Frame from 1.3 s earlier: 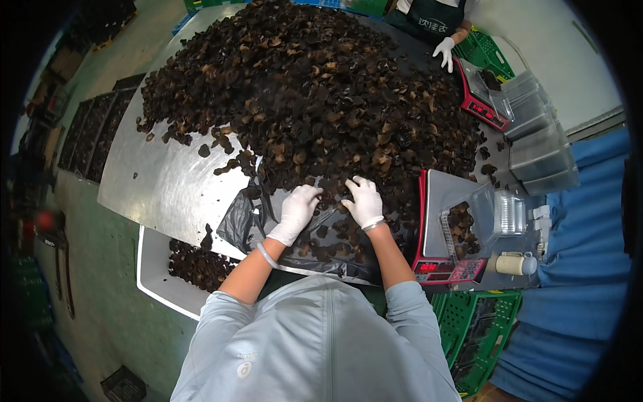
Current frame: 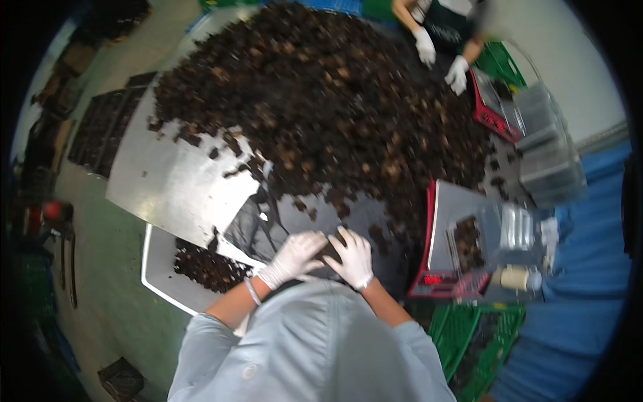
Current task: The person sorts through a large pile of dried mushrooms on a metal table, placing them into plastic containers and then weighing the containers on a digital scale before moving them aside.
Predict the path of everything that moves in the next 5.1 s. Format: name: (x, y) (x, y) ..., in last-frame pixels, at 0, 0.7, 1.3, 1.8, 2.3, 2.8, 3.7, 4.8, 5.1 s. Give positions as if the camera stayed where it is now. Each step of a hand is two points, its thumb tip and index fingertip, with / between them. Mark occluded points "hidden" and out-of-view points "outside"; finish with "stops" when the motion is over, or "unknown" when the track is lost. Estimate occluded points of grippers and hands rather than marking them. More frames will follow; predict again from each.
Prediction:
large handful of dried mushrooms: (328, 251) (343, 239) (418, 222) (472, 243) (467, 249) (470, 245) stops
small handful of dried mushrooms: hidden hidden hidden hidden hidden hidden (393, 242) (362, 237) (365, 244)
few dried mushroom pieces: hidden hidden hidden hidden hidden hidden (331, 251) (311, 225) (323, 224)
left hand: (322, 265)/(324, 239) (331, 246)/(335, 233) (385, 185)/(404, 193) (470, 215)/(470, 212) (460, 249)/(472, 239) (331, 224)/(330, 212) (327, 247)/(337, 243) (316, 230)/(318, 218) (323, 229)/(325, 217)
right hand: (328, 260)/(332, 237) (340, 244)/(342, 232) (455, 228)/(441, 213) (500, 248)/(493, 237) (487, 253)/(489, 248) (503, 263)/(503, 256) (397, 236)/(393, 226) (367, 227)/(364, 226) (368, 238)/(364, 234)

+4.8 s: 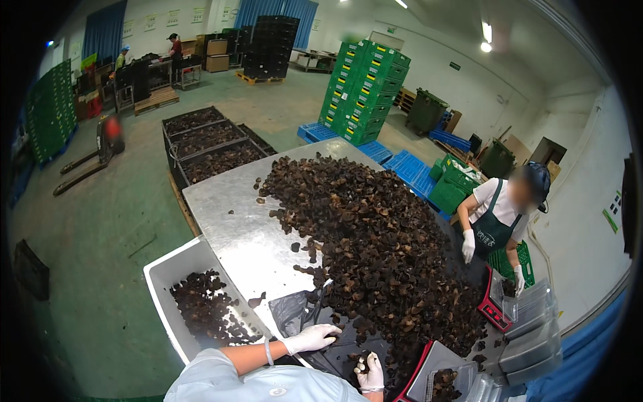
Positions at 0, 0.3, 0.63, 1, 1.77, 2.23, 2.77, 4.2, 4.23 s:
clear plastic clamshell container: (450, 384) (450, 384) (450, 384) (450, 384) (445, 382) (436, 389) (445, 389) hidden hidden
small handful of dried mushrooms: (362, 362) (363, 367) (447, 390) (443, 394) (441, 391) (438, 395) (446, 391) hidden hidden
left hand: (336, 340)/(340, 333) (341, 342)/(346, 335) (348, 348)/(353, 344) (366, 355)/(371, 351) (420, 371)/(421, 366) (414, 384)/(411, 384) (416, 386)/(414, 386) outside outside
right hand: (371, 355)/(368, 354) (370, 361)/(368, 358) (447, 389)/(453, 386) outside (464, 399)/(473, 393) outside outside outside outside

